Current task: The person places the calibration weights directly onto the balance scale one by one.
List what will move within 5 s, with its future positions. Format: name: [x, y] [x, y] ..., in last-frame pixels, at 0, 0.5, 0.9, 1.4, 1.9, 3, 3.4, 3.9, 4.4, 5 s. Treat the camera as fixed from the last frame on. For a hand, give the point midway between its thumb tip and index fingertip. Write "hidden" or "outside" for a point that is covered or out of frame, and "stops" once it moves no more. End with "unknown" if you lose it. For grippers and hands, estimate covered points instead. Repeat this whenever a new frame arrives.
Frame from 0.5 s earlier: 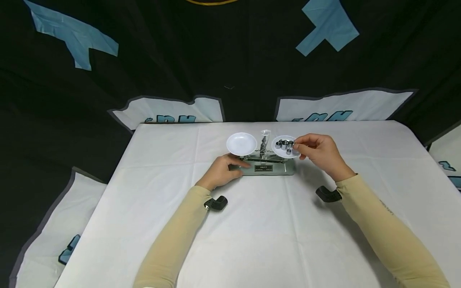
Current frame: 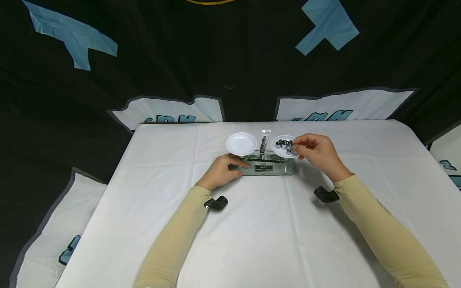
right hand: [286, 147] [286, 148] [286, 147] [286, 147] [286, 146] [287, 144] [287, 146] [287, 143] [286, 143] [293, 138]

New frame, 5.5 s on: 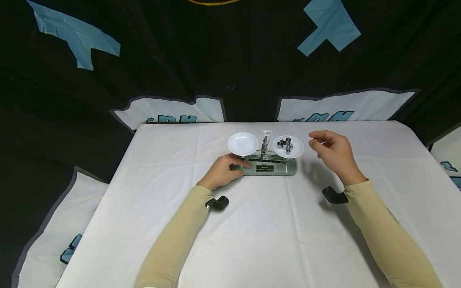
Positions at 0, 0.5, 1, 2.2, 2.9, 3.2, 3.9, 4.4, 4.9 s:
left hand: [241, 169] [241, 169] [241, 169] [241, 169] [241, 169] [241, 168] [241, 170] [240, 168] [232, 162]
right hand: [303, 139] [314, 143] [311, 153] [283, 169] [279, 168] stops

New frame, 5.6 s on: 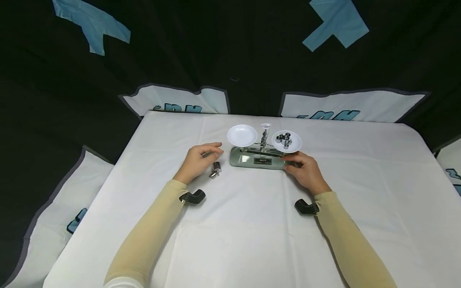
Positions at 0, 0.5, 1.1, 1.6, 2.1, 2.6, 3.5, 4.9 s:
left hand: [216, 153] [203, 162] [206, 167] [212, 168] [214, 169] [213, 171] [213, 169] [213, 159]

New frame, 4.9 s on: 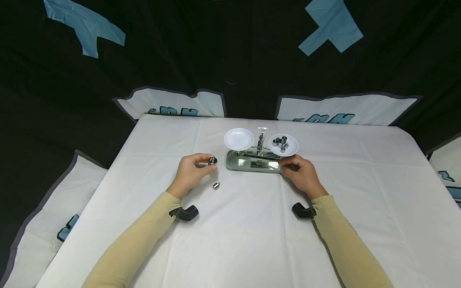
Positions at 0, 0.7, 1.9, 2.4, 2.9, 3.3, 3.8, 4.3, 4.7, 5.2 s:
large chrome calibration weight: [212, 161] [212, 132] [242, 133] stops
left hand: [210, 163] [210, 135] [238, 134] [239, 136] [239, 136] [239, 135] [229, 130] [202, 134] [195, 151] [202, 164]

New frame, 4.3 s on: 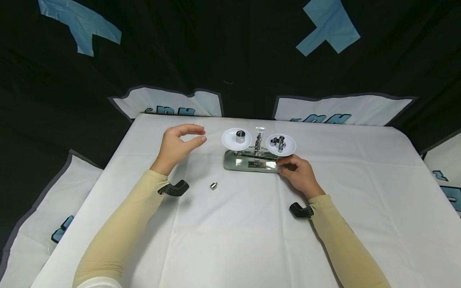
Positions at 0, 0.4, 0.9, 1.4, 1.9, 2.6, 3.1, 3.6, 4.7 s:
medium chrome calibration weight: [213, 186] [213, 186] [213, 186] [213, 186] [213, 184] [215, 184] [210, 167] [204, 150] [224, 131]
left hand: [200, 134] [193, 151] [199, 165] [205, 177] [210, 185] [207, 187] [209, 179] [201, 150] [220, 132]

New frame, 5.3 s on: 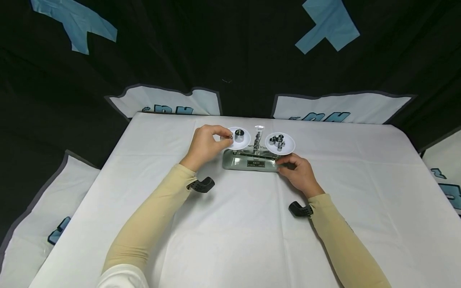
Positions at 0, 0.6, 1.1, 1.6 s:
left hand: [226, 138] [225, 138] [223, 136] [212, 130]

